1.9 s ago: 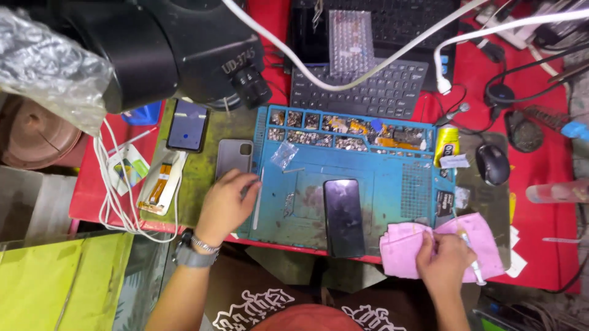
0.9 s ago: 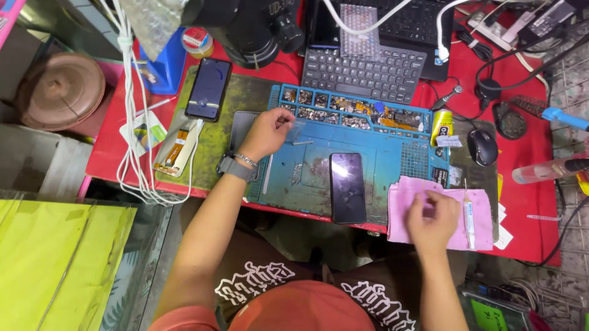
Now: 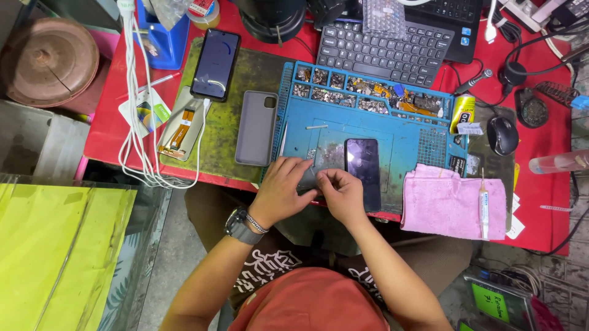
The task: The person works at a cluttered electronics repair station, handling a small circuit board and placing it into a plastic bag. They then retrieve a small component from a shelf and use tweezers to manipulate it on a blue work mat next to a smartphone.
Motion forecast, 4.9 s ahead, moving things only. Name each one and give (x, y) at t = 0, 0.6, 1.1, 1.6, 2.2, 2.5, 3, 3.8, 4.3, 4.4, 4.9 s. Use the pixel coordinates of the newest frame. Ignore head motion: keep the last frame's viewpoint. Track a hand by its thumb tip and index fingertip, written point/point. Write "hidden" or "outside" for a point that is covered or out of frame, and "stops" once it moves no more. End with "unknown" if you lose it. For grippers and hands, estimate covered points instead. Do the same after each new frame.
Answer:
small clear plastic bag: (310, 182) (306, 180) (301, 178) (313, 183) (311, 187) (317, 180) (356, 195) (357, 185) stops
black smartphone with dark screen: (363, 173) (361, 168) (375, 155) stops
white glue tube with needle tip: (484, 211) (484, 211) (484, 211) (484, 211) (484, 211) (484, 211) (484, 211) (408, 177) (364, 166) (363, 166) (339, 160)
thin white glue cap: (317, 127) (317, 127) (317, 127) (317, 127) (317, 127) (317, 127) (317, 127) (316, 136) (316, 144) (315, 144) (312, 151)
left hand: (317, 191)/(314, 161) (314, 188)/(311, 162) (311, 188)/(305, 163) (323, 194)/(320, 166) (320, 199)/(320, 170) (316, 198)/(314, 172) (345, 192)/(347, 187) (318, 130)/(318, 128) (311, 145)/(315, 142) (310, 145)/(314, 142) (308, 149)/(312, 150)
right hand: (320, 175)/(317, 178) (345, 180)/(367, 166) (359, 176)/(395, 155) (329, 182)/(326, 183) (322, 184)/(318, 188) (314, 184)/(313, 189) (397, 188)/(395, 181) (408, 188)/(409, 174) (367, 174)/(365, 162) (366, 173)/(364, 161) (351, 167)/(344, 156)

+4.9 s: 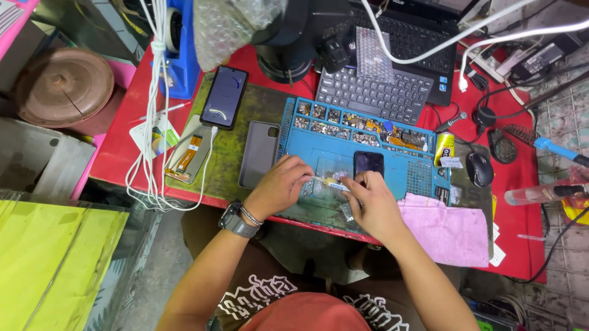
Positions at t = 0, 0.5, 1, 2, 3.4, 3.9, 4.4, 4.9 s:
white glue tube with needle tip: (338, 186) (318, 114) hidden hidden hidden hidden hidden hidden
left hand: (309, 176)/(312, 177) (255, 161)/(245, 144) (236, 157)/(238, 152) (239, 161)/(240, 157) (315, 209)/(315, 202) (347, 205)/(349, 207) (345, 215)/(347, 191) (348, 215)/(349, 193)
right hand: (347, 193)/(341, 182) (334, 125)/(332, 110) (286, 20)/(289, 18) outside (358, 213)/(362, 213) (346, 214)/(348, 215) (349, 206)/(345, 210) (353, 204)/(349, 205)

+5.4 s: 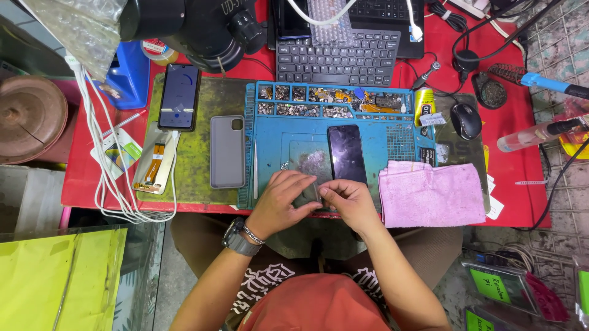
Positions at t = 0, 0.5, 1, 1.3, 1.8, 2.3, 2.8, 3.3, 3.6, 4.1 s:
left hand: (319, 203)/(317, 178) (319, 200)/(313, 179) (313, 188)/(312, 185) (317, 189)/(315, 185) (319, 190)/(317, 187) stops
right hand: (321, 189)/(319, 188) (321, 194)/(325, 182) (311, 200)/(313, 186) (313, 202)/(316, 185) (314, 204)/(317, 186) stops

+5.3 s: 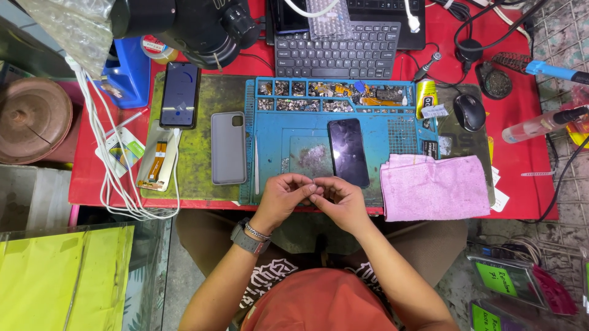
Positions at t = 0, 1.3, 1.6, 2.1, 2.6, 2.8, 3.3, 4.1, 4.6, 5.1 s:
small clear plastic bag: (315, 187) (300, 191) (301, 189) (309, 189) (298, 189) (319, 192) (321, 195) (317, 199) (310, 202) (290, 201)
left hand: (319, 186)/(315, 181) (290, 192)/(291, 192) (292, 192)/(289, 183) (302, 196)/(303, 189) (300, 190)/(301, 194) (317, 194)/(316, 196) (318, 200)/(318, 200) (314, 211)/(321, 185) (314, 214)/(317, 190) (293, 211)/(290, 192)
right hand: (310, 198)/(314, 181) (456, 114)/(463, 101) (456, 117)/(464, 98) (454, 117)/(463, 98) (448, 132)/(459, 121) (333, 192)/(328, 188) (321, 195)/(317, 196) (323, 197)/(324, 202) (317, 200)/(316, 203) (308, 197)/(307, 199)

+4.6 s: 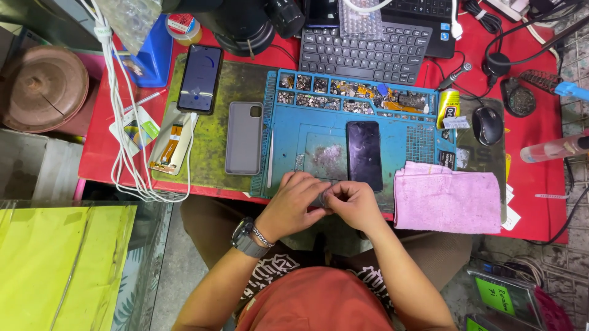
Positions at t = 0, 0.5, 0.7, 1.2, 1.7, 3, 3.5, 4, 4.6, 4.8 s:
small clear plastic bag: (321, 198) (300, 195) (275, 188) (283, 175) (285, 173) (295, 170) (295, 169) (304, 165) stops
left hand: (324, 210)/(329, 187) (303, 205)/(302, 186) (285, 195)/(280, 176) (294, 184)/(285, 162) (295, 182)/(286, 162) (304, 177)/(296, 157) (305, 176)/(297, 155) (314, 173)/(308, 152) (313, 174)/(310, 152) (311, 173)/(305, 151)
right hand: (327, 197)/(326, 200) (320, 193)/(317, 195) (318, 179)/(316, 176) (312, 162)/(302, 157) (304, 163)/(301, 157) (306, 160)/(304, 162) (306, 159)/(304, 162) (313, 164)/(314, 163) (312, 159)/(315, 158) (318, 152)/(318, 153)

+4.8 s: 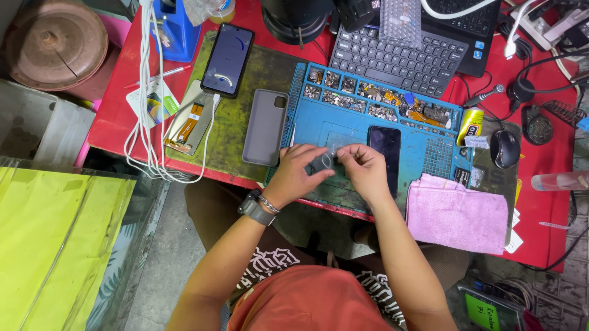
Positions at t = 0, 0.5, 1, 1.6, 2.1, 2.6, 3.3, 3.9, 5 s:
small clear plastic bag: (321, 163) (271, 151) (275, 161) (303, 176) (304, 179) (302, 177) stops
metal tweezers: (293, 137) (293, 137) (305, 152) (339, 175) (339, 172) (331, 180) stops
left hand: (332, 174)/(328, 150) (288, 160)/(278, 136) (289, 172)/(278, 146) (314, 185)/(307, 163) stops
right hand: (340, 153)/(339, 154) (300, 161)/(300, 156) (296, 154)/(305, 160) (346, 188)/(344, 183) (345, 183)/(346, 184) (337, 191)/(335, 185) (342, 190)/(338, 185) stops

